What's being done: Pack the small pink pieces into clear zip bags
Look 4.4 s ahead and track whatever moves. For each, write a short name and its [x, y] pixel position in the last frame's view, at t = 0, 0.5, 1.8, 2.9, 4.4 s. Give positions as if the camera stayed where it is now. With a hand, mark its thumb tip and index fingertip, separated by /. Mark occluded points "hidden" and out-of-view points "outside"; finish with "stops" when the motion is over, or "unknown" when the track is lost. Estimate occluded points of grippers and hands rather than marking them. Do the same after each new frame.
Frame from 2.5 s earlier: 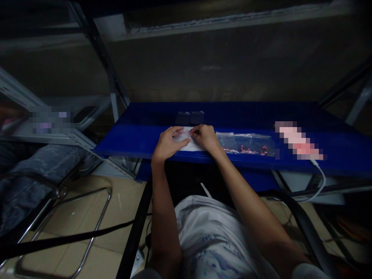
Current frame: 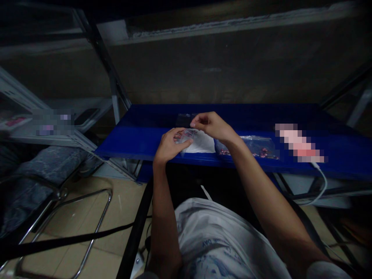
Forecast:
small clear zip bag: [184, 137] [181, 137] [182, 137] [188, 137] [195, 141]
left hand: [192, 141]/[188, 131] [187, 139]/[182, 129] [188, 141]/[185, 129] [183, 126]/[180, 129] [199, 134]/[198, 134]
right hand: [190, 125]/[190, 128] [198, 129]/[196, 129] [185, 137]/[186, 139] [193, 129]/[195, 131] [199, 132]/[202, 136]

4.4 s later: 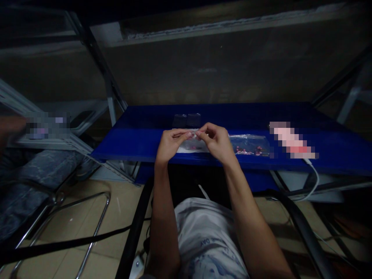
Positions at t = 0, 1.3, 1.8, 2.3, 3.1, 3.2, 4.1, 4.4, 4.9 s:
small clear zip bag: [191, 141] [244, 142] stops
small clear zip bag: [194, 120] [194, 120] [194, 120] [195, 121] [200, 111] [202, 114] [190, 135] [188, 134] [187, 135]
left hand: [194, 134]/[193, 134] [233, 135]/[238, 130] [233, 135]/[236, 131] [189, 123]/[189, 120] [194, 109]/[194, 114] unknown
right hand: [194, 132]/[197, 136] [248, 145]/[253, 144] [254, 140]/[257, 142] [200, 122]/[198, 120] [204, 118]/[200, 117] [201, 123]/[199, 121] [200, 131]/[200, 130] [193, 133]/[194, 130] [189, 132]/[189, 134]

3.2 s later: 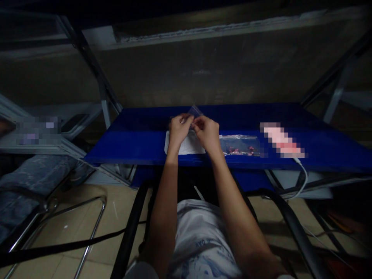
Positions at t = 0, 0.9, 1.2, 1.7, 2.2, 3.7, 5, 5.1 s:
small clear zip bag: [194, 116] [183, 137] [181, 137] [180, 137] [179, 137] [174, 140] stops
right hand: [194, 125]/[192, 123] [193, 133]/[193, 132] [186, 135]/[186, 132] [181, 134]/[182, 136] [182, 132]/[181, 137] [180, 132]/[185, 132] [187, 132]/[184, 134] [185, 132]/[182, 133]

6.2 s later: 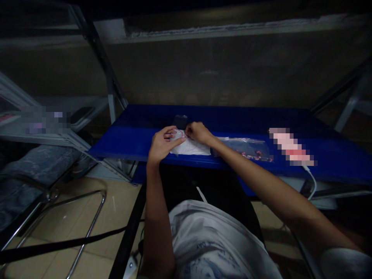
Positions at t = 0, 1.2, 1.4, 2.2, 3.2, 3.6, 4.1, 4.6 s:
small clear zip bag: [178, 137] [177, 138] [176, 139] [177, 139] [175, 138] [177, 138] [178, 138] [189, 137]
right hand: [190, 134]/[186, 135] [188, 131]/[186, 131] [188, 132]/[186, 133] [181, 128]/[178, 130] [187, 133]/[186, 135] [178, 133]/[180, 134] [178, 135]/[179, 138] [196, 134]/[199, 137]

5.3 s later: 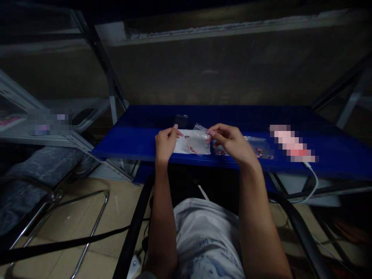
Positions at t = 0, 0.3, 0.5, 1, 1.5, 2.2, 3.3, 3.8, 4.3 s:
small clear zip bag: [196, 139] [197, 139] [198, 140] [200, 140] [203, 139] [207, 139] [244, 126] [269, 142] [264, 147]
left hand: [177, 126]/[182, 134] [190, 124]/[193, 128] [195, 128]/[196, 132] [194, 129]/[195, 133] [202, 128]/[202, 132] [207, 130]/[206, 131] [239, 118]/[241, 110] [261, 134]/[264, 129] [253, 135]/[258, 131]
right hand: [206, 131]/[208, 135] [203, 131]/[205, 135] [203, 132]/[204, 133] [206, 131]/[208, 134] [209, 128]/[209, 132] [205, 129]/[206, 132] [245, 132]/[246, 128] [279, 145]/[280, 139] [278, 145]/[278, 142]

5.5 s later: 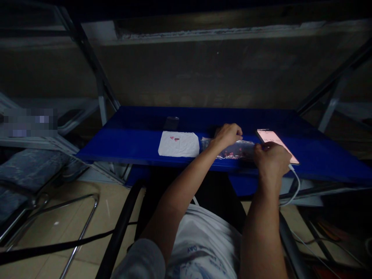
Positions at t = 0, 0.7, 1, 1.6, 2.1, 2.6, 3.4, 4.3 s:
small clear zip bag: [171, 123] [171, 123] [173, 121] [188, 137] [183, 136] [179, 135] [172, 138] [172, 140]
left hand: [241, 138]/[242, 136] [167, 125]/[167, 123] [169, 117]/[172, 117] [184, 144]/[181, 139] [176, 137]/[173, 135] [167, 136]/[164, 134] [179, 145]/[176, 129] [178, 144]/[174, 133]
right hand: [257, 145]/[258, 146] [177, 126]/[176, 125] [179, 121]/[175, 119] [189, 133]/[193, 123] [189, 129]/[196, 132] [189, 131]/[192, 132] [171, 138]/[178, 140] [174, 138]/[176, 146]

